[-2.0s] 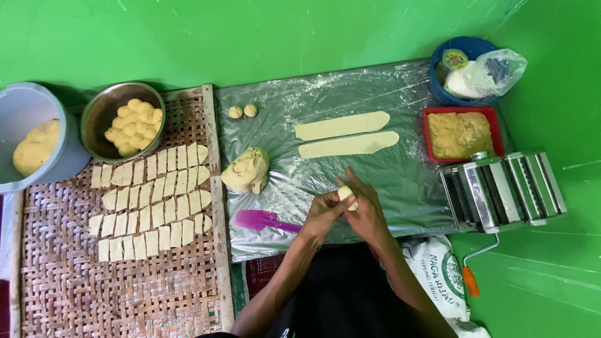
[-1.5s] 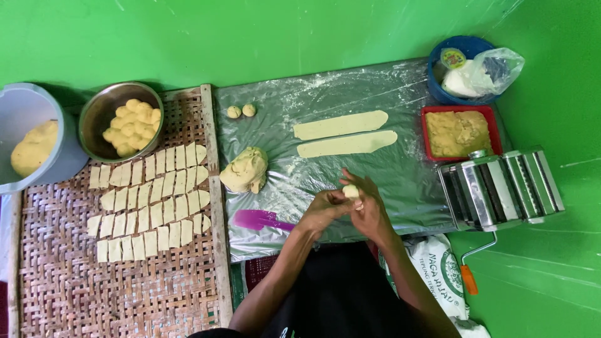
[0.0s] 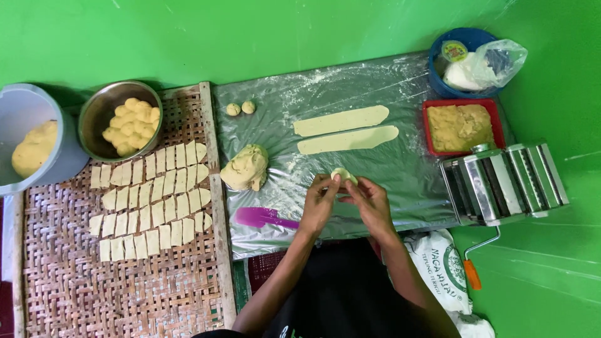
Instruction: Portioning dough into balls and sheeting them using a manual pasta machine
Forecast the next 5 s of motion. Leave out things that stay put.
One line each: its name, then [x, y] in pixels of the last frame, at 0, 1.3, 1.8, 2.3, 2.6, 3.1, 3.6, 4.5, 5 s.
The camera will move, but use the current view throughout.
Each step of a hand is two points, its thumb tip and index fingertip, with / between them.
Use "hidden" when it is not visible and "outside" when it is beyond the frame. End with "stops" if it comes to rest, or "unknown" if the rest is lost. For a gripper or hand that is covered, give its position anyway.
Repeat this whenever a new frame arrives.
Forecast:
small piece of pale dough: [343, 177] [346, 196] [349, 200] [382, 211] [424, 228] [490, 240] [515, 236] [501, 200] [507, 200]
left hand: [337, 178]/[345, 182] [354, 196]/[349, 197] [352, 198]/[349, 201] [378, 204]/[373, 207] [423, 220]/[411, 222] [493, 243]/[482, 237] [506, 237]/[497, 227] [491, 214]/[512, 183] [507, 211]/[512, 194]
right hand: [346, 183]/[343, 178] [334, 211]/[332, 179] [335, 205]/[331, 182] [365, 212]/[367, 188] [411, 226]/[413, 207] [494, 249]/[494, 242] [524, 241]/[526, 239] [487, 204]/[493, 196] [469, 271]/[480, 269]

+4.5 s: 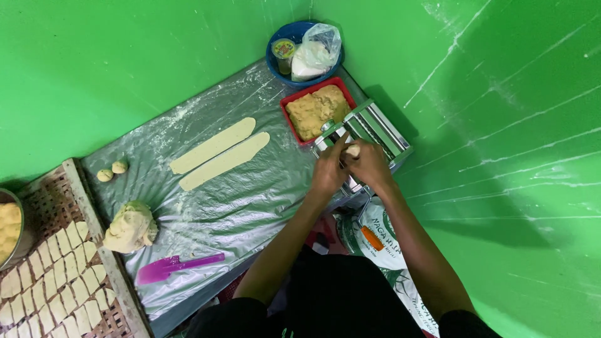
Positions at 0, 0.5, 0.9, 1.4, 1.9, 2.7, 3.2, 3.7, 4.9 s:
small piece of pale dough: [352, 150] [354, 149] [353, 150] [354, 151] [355, 151] [363, 155] [356, 156] [354, 152] [349, 163]
pasta machine crank with orange grip: [372, 238] [372, 238] [366, 239] [394, 235] [428, 207] [388, 220] [362, 237] [376, 241] [412, 204]
left hand: [352, 166]/[348, 133] [360, 158]/[355, 142] [359, 159]/[354, 143] [357, 160]/[352, 146] [359, 160]/[358, 140] [370, 162]/[365, 149] [361, 162]/[357, 153] [356, 152]/[355, 147] [324, 172]/[323, 184]
right hand: [343, 159]/[348, 149] [371, 219]/[383, 213] [358, 235]/[360, 245] [379, 234]/[390, 245] [411, 203]/[423, 210] [385, 217]/[390, 225] [354, 240]/[361, 253] [361, 238]/[375, 254] [404, 200]/[406, 207]

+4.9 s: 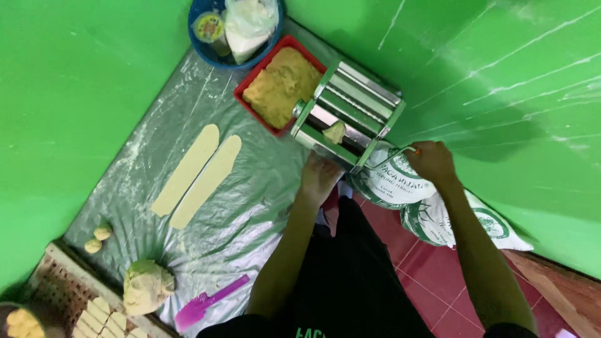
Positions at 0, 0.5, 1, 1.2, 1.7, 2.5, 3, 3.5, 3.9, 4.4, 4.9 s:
small piece of pale dough: [334, 132] [331, 137] [334, 132] [335, 132] [336, 133] [335, 137] [321, 161] [319, 163] [317, 165] [316, 165] [309, 167]
pasta machine crank with orange grip: [416, 151] [395, 162] [382, 179] [374, 196] [388, 221] [431, 158] [403, 155] [378, 192] [379, 221] [425, 184] [409, 147]
left hand: [312, 151]/[315, 166] [315, 153]/[319, 153] [314, 152]/[318, 148] [315, 154]/[319, 150] [315, 157]/[319, 153] [317, 159]/[320, 158] [313, 162]/[317, 162] [312, 167]/[311, 167] [311, 169]/[313, 166] [309, 167]/[310, 165] [295, 181]/[300, 181]
right hand: [407, 150]/[411, 156] [389, 164]/[394, 173] [377, 180]/[382, 194] [368, 193]/[381, 209] [376, 224]/[390, 234] [419, 160]/[431, 164] [395, 159]/[399, 162] [372, 193]/[384, 205] [371, 224]/[387, 235] [410, 189]/[419, 191] [405, 151]/[410, 157]

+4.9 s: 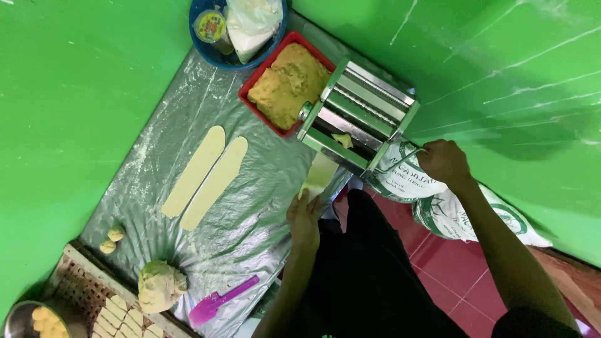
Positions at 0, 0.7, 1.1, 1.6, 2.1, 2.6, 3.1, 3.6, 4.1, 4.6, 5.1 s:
small piece of pale dough: [319, 174] [315, 178] [317, 182] [317, 187] [317, 187] [318, 191] [321, 202] [314, 205] [298, 204] [283, 212] [277, 213]
pasta machine crank with orange grip: [425, 151] [381, 208] [396, 226] [441, 180] [422, 150] [384, 199] [407, 230] [448, 152] [390, 187] [393, 196] [393, 196]
left hand: [305, 189]/[310, 188] [301, 202]/[305, 201] [301, 207]/[306, 207] [301, 218]/[309, 211] [299, 213]/[305, 216] [296, 216]/[302, 216] [302, 228]/[307, 229] [294, 238]/[301, 231] [275, 236]/[278, 234] [243, 246]/[248, 246] [237, 248]/[239, 247]
right hand: [421, 155]/[426, 161] [372, 211]/[391, 225] [382, 227]/[403, 240] [428, 180]/[439, 196] [418, 156]/[422, 163] [382, 206]/[394, 214] [399, 235]/[414, 247] [440, 155]/[448, 162] [373, 196]/[388, 190] [325, 194]/[324, 187] [319, 174]/[313, 163]

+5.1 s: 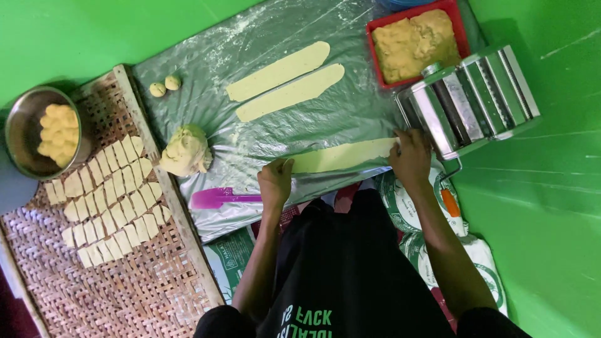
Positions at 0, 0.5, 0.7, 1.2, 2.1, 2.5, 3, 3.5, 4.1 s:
small piece of pale dough: [341, 156] [325, 159] [312, 163] [314, 161] [317, 168] [337, 164] [359, 160] [361, 143] [369, 166]
left hand: [292, 163]/[291, 164] [287, 167]/[289, 169] [288, 171]/[294, 170] [288, 174]/[300, 174] [312, 170]/[316, 162] [314, 164]/[317, 159] [323, 161]/[331, 158] [349, 162]/[364, 152] [350, 164]/[360, 155]
right hand: [396, 145]/[395, 133] [354, 156]/[360, 156] [316, 165]/[320, 162] [298, 178]/[297, 172] [345, 164]/[334, 190] [364, 147]/[351, 149] [385, 147]/[375, 144] [357, 155]/[366, 130] [390, 159]/[376, 154]

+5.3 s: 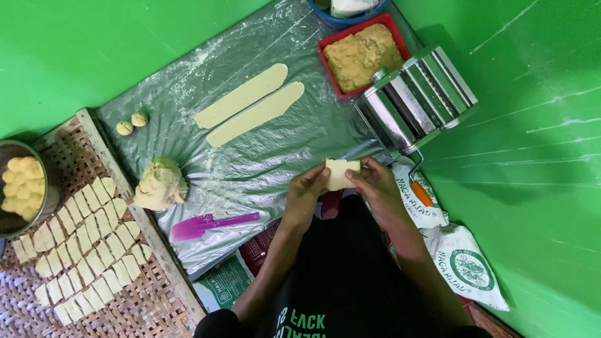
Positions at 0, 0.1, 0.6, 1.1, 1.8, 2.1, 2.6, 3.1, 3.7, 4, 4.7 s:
small piece of pale dough: [342, 174] [340, 173] [342, 176] [340, 170] [343, 176] [345, 181] [342, 183] [346, 190] [382, 181] [394, 178] [440, 140]
left hand: [327, 171]/[330, 163] [325, 172]/[326, 162] [328, 172]/[335, 165] [341, 182]/[338, 160] [347, 193]/[350, 178] [352, 196]/[354, 188] [353, 199]/[351, 191] [352, 202]/[354, 205] [370, 180]/[378, 187] [382, 176]/[392, 180] [426, 156]/[436, 112]
right hand: [347, 172]/[349, 169] [347, 170]/[349, 168] [348, 175]/[348, 168] [343, 179]/[348, 172] [343, 178]/[346, 162] [339, 177]/[334, 168] [338, 172]/[327, 174] [348, 170]/[334, 178] [395, 165]/[382, 164] [407, 166]/[396, 158] [433, 139]/[441, 131]

